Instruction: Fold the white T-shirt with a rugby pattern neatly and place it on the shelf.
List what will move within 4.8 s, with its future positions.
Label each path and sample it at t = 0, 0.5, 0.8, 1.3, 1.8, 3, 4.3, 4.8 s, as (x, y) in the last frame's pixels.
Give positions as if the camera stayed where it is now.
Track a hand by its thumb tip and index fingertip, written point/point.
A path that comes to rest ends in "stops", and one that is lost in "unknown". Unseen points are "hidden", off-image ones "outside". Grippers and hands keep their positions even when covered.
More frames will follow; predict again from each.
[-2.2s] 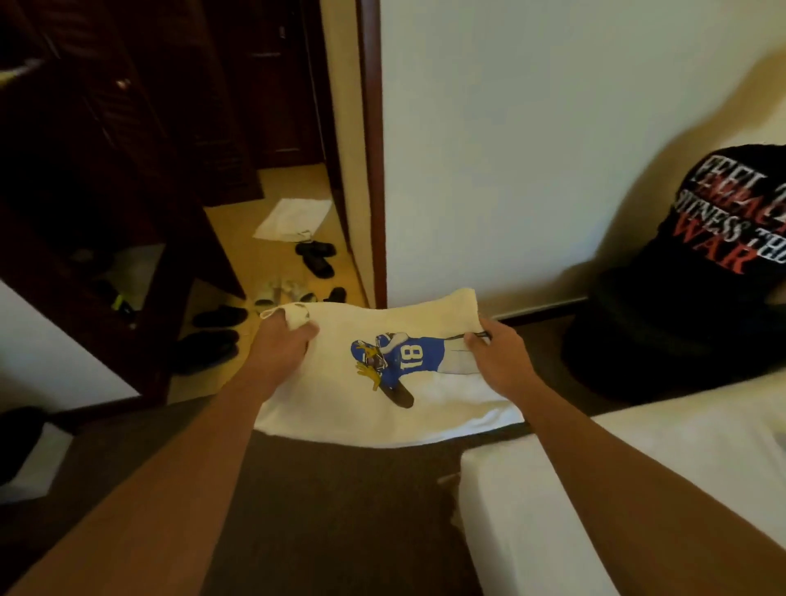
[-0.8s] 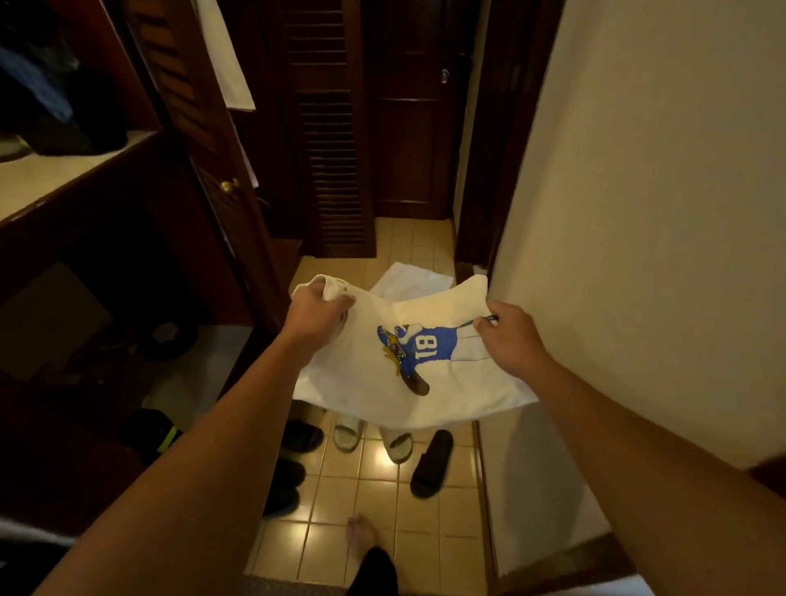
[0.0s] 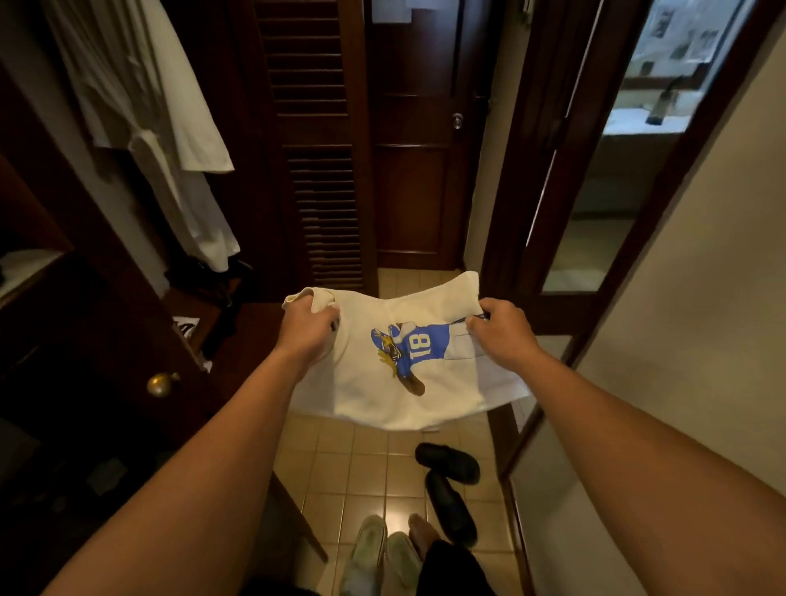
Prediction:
white T-shirt with blue rugby player print: (405, 355) (357, 226) (316, 194) (224, 170) (152, 179) (169, 312) (160, 328) (157, 326)
left hand: (333, 308)/(338, 306) (294, 216)/(292, 217) (256, 189)/(258, 187) (165, 165)/(168, 182) (100, 197)/(86, 201) (130, 331)/(109, 333) (140, 350)/(119, 357) (155, 352)/(129, 366)
right hand: (470, 316)/(465, 311) (400, 203)/(396, 204) (349, 177)/(345, 177) (252, 164)/(245, 164) (163, 180)/(153, 179) (164, 298)/(154, 298) (160, 320)/(153, 315) (171, 332)/(157, 325)

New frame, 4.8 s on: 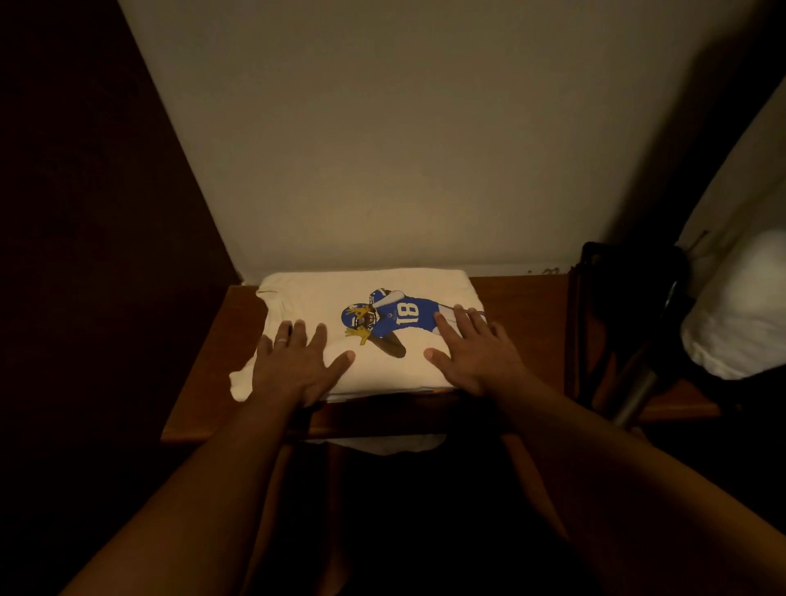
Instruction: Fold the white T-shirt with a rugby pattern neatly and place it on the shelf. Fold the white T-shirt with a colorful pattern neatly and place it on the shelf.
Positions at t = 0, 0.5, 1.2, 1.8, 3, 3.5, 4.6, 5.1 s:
left hand: (350, 349)/(321, 320) (359, 349)/(347, 329) unknown
right hand: (426, 347)/(439, 310) (446, 328)/(460, 315) unknown

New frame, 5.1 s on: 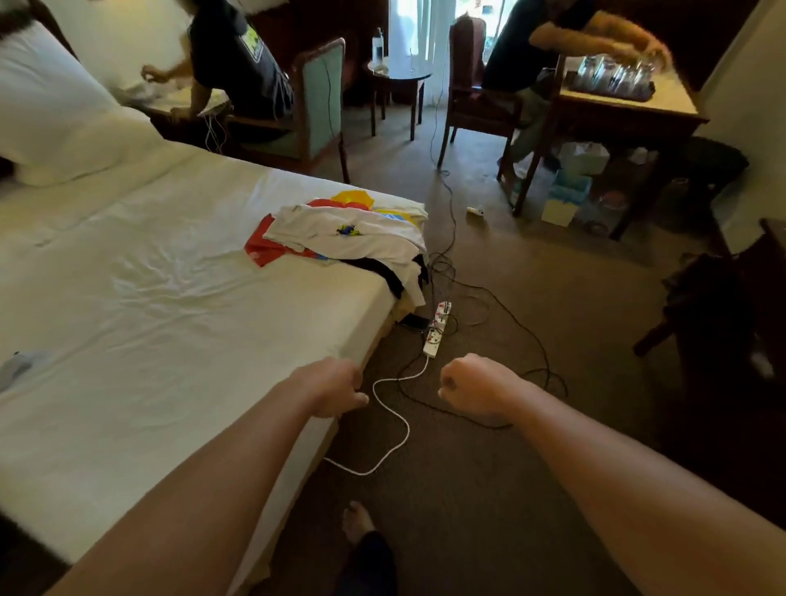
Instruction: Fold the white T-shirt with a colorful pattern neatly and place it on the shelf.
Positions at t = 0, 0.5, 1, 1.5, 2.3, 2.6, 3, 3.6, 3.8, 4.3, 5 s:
white T-shirt with colorful splash print: (350, 237) (350, 237) (350, 237) (350, 237) (316, 192) (257, 156) (186, 160) (177, 185) (178, 163) (155, 163) (164, 188)
left hand: (368, 397)/(355, 390) (316, 266)/(307, 267) (285, 202)/(279, 207) (280, 211)/(277, 216) (245, 185)/(240, 189) (209, 146)/(180, 134) (134, 127)/(128, 120) (78, 176)/(59, 180) (135, 137)/(107, 133) (79, 117)/(72, 113) (69, 178)/(65, 190)
right hand: (442, 391)/(448, 395) (375, 262)/(386, 267) (332, 195)/(337, 199) (311, 203)/(309, 204) (268, 166)/(273, 168) (211, 122)/(204, 125) (188, 138)/(183, 138) (166, 139)/(169, 129) (119, 124)/(123, 119) (199, 171)/(201, 167) (187, 142)/(189, 148)

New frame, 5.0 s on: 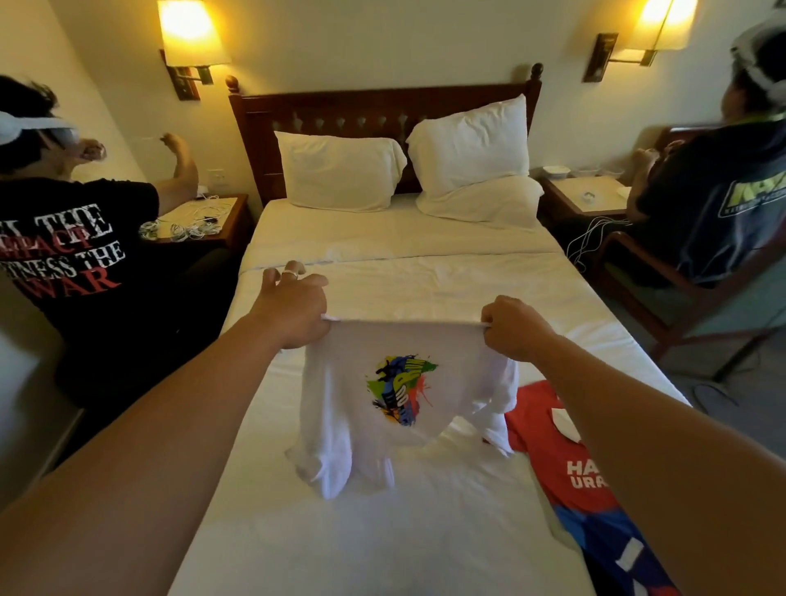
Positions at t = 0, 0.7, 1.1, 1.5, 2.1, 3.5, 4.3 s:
white T-shirt with colorful splash print: (399, 391) (399, 363) (386, 276) (363, 260) (379, 449) (380, 460) (367, 472)
left hand: (326, 321)/(312, 330) (309, 275)/(284, 284) (286, 173)/(266, 184) (239, 213)/(217, 226) outside/(291, 593) (267, 553)/(256, 544) outside
right hand: (496, 329)/(492, 338) (525, 304)/(520, 309) (507, 221)/(504, 224) (500, 248)/(495, 251) (508, 553)/(496, 543) (360, 584)/outside outside

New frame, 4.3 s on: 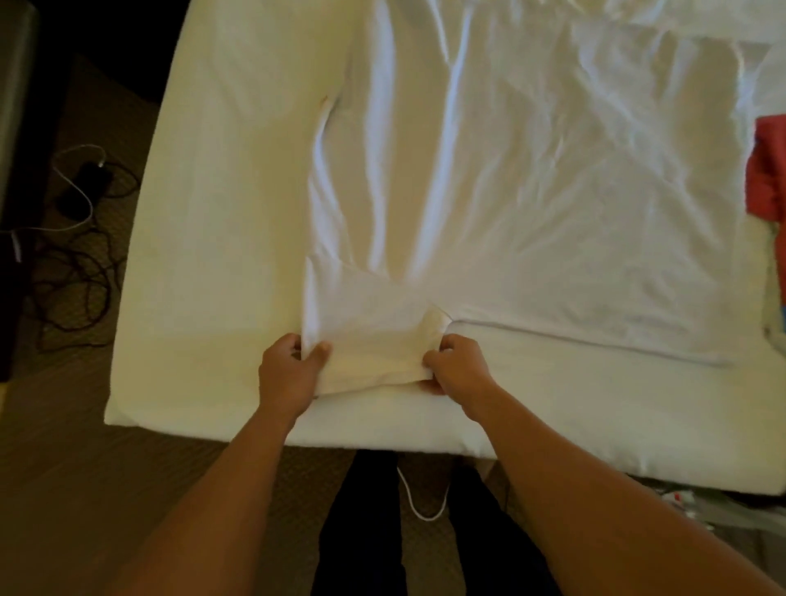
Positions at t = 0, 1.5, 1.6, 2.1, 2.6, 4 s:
white T-shirt with colorful splash print: (516, 190) (458, 128) (458, 129) (449, 139) (504, 146) (547, 162)
left hand: (327, 343)/(313, 359) (302, 149)/(309, 156) (302, 131)/(308, 176) (303, 174)/(294, 197) (285, 212)/(283, 210) (443, 304)/(461, 307)
right hand: (431, 361)/(426, 358) (329, 30)/(311, 29) (333, 49)/(320, 43) (324, 55)/(317, 45) (391, 131)/(389, 124) (679, 348)/(660, 342)

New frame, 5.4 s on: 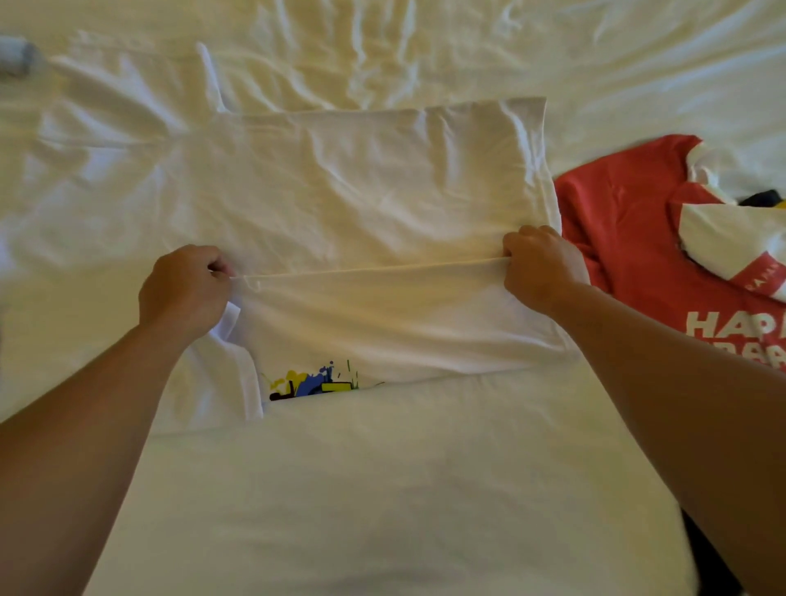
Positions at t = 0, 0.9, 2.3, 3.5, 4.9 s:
white T-shirt with colorful splash print: (289, 246) (302, 254) (275, 257) (246, 268) (209, 265)
left hand: (208, 275)/(230, 275) (372, 348)/(348, 288) outside/(8, 233) (74, 353)/(26, 329) (82, 370)/(34, 337)
right hand: (523, 261)/(511, 258) (488, 315)/(510, 268) (264, 337)/(269, 291) (106, 191)/(122, 180) (103, 280)/(98, 233)

